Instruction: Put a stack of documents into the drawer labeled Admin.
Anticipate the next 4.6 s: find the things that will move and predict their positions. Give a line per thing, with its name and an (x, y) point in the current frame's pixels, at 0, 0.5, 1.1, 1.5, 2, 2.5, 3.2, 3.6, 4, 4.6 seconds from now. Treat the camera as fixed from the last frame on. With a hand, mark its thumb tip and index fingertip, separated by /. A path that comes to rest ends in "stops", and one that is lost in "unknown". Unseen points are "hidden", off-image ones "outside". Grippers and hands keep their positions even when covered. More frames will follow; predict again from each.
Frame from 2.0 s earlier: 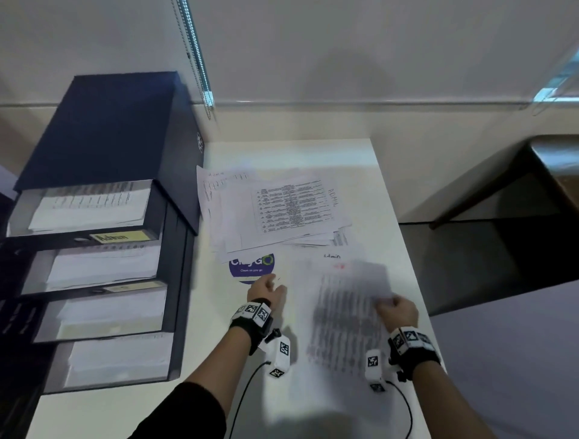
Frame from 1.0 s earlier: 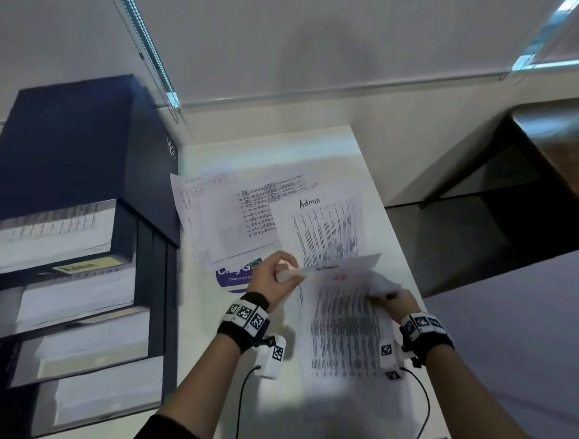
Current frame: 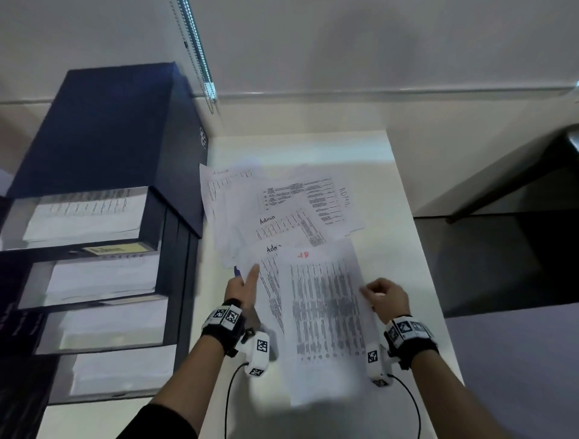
printed sheet with small red HR mark: (324, 317) (311, 305) (325, 300) (361, 227) (341, 232) (261, 228) (90, 330) (75, 289) (83, 289) (56, 246)
stack of sheets headed Admin: (276, 272) (280, 244) (291, 243) (291, 245) (259, 259) (82, 304) outside outside outside hidden
left hand: (258, 265)/(250, 288) (247, 236)/(248, 257) (303, 269)/(289, 250) (269, 236)/(244, 220) (246, 242)/(241, 249) (3, 282)/(30, 311) outside outside outside outside
right hand: (361, 290)/(365, 294) (352, 295)/(357, 297) (356, 295)/(363, 275) (399, 234)/(399, 231) (369, 245)/(370, 253) (279, 270)/(280, 252) (79, 366)/(100, 339) (66, 301)/(82, 291) (72, 297)/(85, 287) (35, 227)/(47, 247)

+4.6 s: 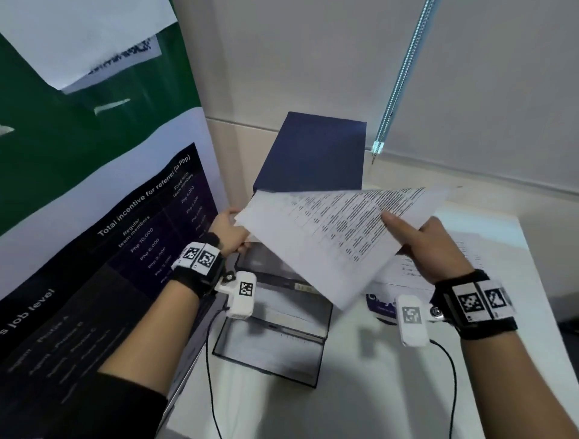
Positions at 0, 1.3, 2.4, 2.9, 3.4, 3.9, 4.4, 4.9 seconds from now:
printed sheet with small red HR mark: (339, 231) (291, 306) (287, 272) (292, 263) (287, 260) stops
printed sheet headed ADMIN in capitals: (466, 249) (466, 249) (466, 249) (466, 249) (466, 249) (445, 256) (453, 263) (445, 315)
left hand: (244, 228)/(243, 219) (250, 291)/(260, 296) (252, 268)/(245, 257) (268, 259)/(264, 260) (426, 234)/(427, 237) (421, 246)/(403, 226) (416, 252)/(415, 232) (404, 312)/(397, 306)
right hand: (381, 215)/(376, 230) (321, 313)/(318, 306) (316, 299)/(329, 290) (315, 273)/(316, 269) (439, 282)/(433, 281) (441, 291)/(441, 295) (452, 296)/(459, 299) (457, 335)/(475, 346)

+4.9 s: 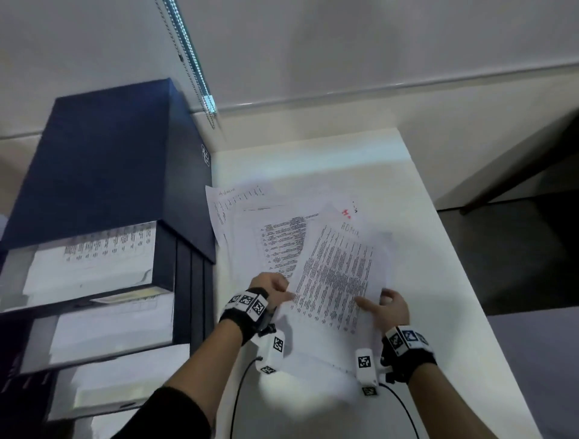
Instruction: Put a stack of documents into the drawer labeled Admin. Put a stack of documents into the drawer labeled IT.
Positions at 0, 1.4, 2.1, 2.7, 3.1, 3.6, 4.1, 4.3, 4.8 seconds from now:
printed sheet headed ADMIN in capitals: (333, 285) (343, 329) (155, 378) outside outside (45, 286) (67, 267) (93, 261) (93, 258)
printed sheets headed Task list: hidden (289, 299) (321, 376) (321, 376) (321, 376) (321, 376) (321, 376) (321, 376) (329, 360)
left hand: (295, 297)/(285, 294) (305, 341)/(268, 318) (66, 403)/(115, 376) outside outside outside/(3, 294) (89, 270)/(98, 271) (101, 269)/(101, 270) (272, 330)/(279, 315)
right hand: (352, 299)/(376, 296) (371, 343)/(379, 345) (211, 361)/(207, 323) (95, 369)/(88, 336) (26, 416)/(30, 391) (83, 293)/(84, 287) (83, 265)/(84, 265) (209, 277)/(217, 254) (347, 357)/(385, 326)

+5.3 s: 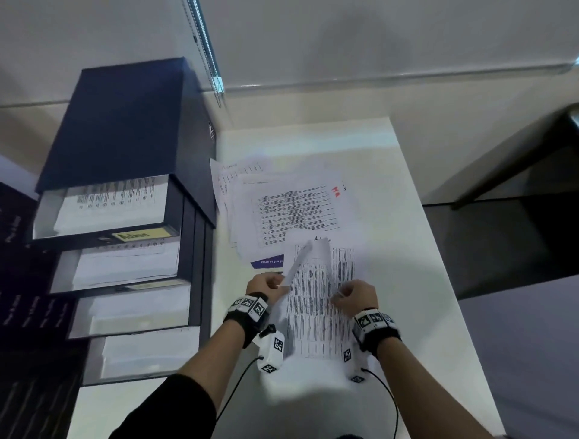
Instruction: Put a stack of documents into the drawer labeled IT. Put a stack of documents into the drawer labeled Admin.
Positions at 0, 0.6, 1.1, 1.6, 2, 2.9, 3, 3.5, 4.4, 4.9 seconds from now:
printed sheets headed Task list: (303, 303) (256, 273) (157, 391) (155, 332) (156, 311) (134, 306) stops
stack of sheets headed Admin: (333, 294) (333, 294) (333, 294) (333, 294) (333, 294) (325, 289) (324, 289) (318, 294) (355, 281) (366, 278)
left hand: (290, 288)/(285, 284) (216, 238)/(212, 229) (73, 367)/(79, 379) (79, 348)/(77, 357) (91, 344)/(89, 340) (134, 307)/(137, 296) (171, 303)/(177, 294) (279, 307)/(276, 299) (297, 285)/(309, 288) (296, 271)/(290, 267)
right hand: (335, 300)/(340, 302) (261, 288)/(279, 264) (133, 408)/(165, 374) (131, 356)/(164, 363) (163, 338)/(166, 328) (318, 313)/(352, 295) (326, 315)/(366, 299) (350, 299)/(358, 306) (388, 293)/(396, 297) (396, 294)/(400, 295)

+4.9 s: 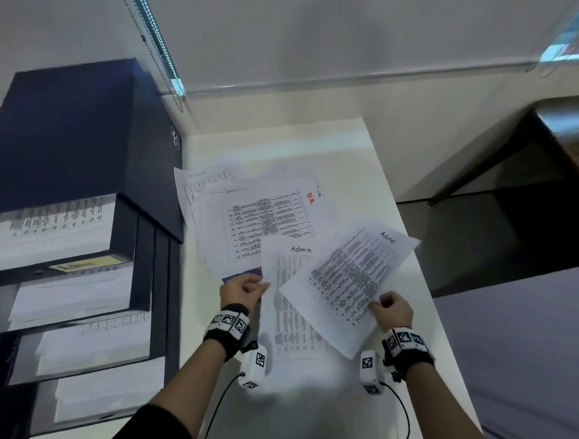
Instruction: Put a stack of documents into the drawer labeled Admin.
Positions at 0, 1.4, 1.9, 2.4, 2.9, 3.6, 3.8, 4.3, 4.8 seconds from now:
stack of sheets headed Admin: (344, 288) (329, 293) (301, 285) (244, 193) (255, 219) (249, 245) (223, 237) (66, 380) outside
left hand: (269, 287)/(263, 282) (269, 284)/(268, 287) (259, 303)/(264, 288) (184, 223)/(177, 214) (199, 216)/(198, 209) (211, 244)/(205, 241) (156, 236)/(166, 232) outside outside
right hand: (373, 304)/(378, 305) (360, 313)/(363, 309) (319, 300)/(328, 290) (298, 216)/(294, 193) (314, 232)/(307, 213) (295, 260)/(294, 258) (268, 241)/(274, 240) (112, 345)/(106, 335) outside

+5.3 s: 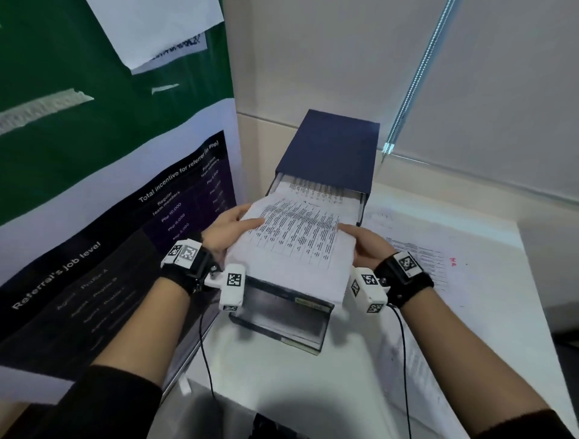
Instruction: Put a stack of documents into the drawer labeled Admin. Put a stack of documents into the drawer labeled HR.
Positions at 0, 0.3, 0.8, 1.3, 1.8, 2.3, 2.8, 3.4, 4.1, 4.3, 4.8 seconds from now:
stack of sheets headed Admin: (294, 240) (308, 215) (318, 196) (324, 204) (311, 205) stops
stack of sheets headed HR in red: (416, 376) (416, 376) (416, 376) (416, 376) (478, 334) (498, 311) (488, 305) (518, 304) (492, 285) (468, 300) (468, 299)
left hand: (263, 221)/(263, 210) (275, 194)/(264, 188) (297, 185)/(294, 186) (310, 206)/(288, 199) (413, 296)/(401, 288) (416, 294)/(424, 299) (427, 280)/(423, 271) (430, 293)/(419, 288) (417, 268)/(422, 271) (407, 254)/(408, 235) (407, 257)/(409, 238)
right hand: (336, 228)/(324, 230) (338, 238)/(331, 238) (346, 202)/(345, 208) (434, 275)/(431, 279) (460, 352)/(496, 358) (466, 321)/(489, 330) (471, 321)/(481, 323) (509, 343)/(512, 345) (475, 305)/(479, 312) (458, 312)/(466, 314) (453, 307)/(462, 311)

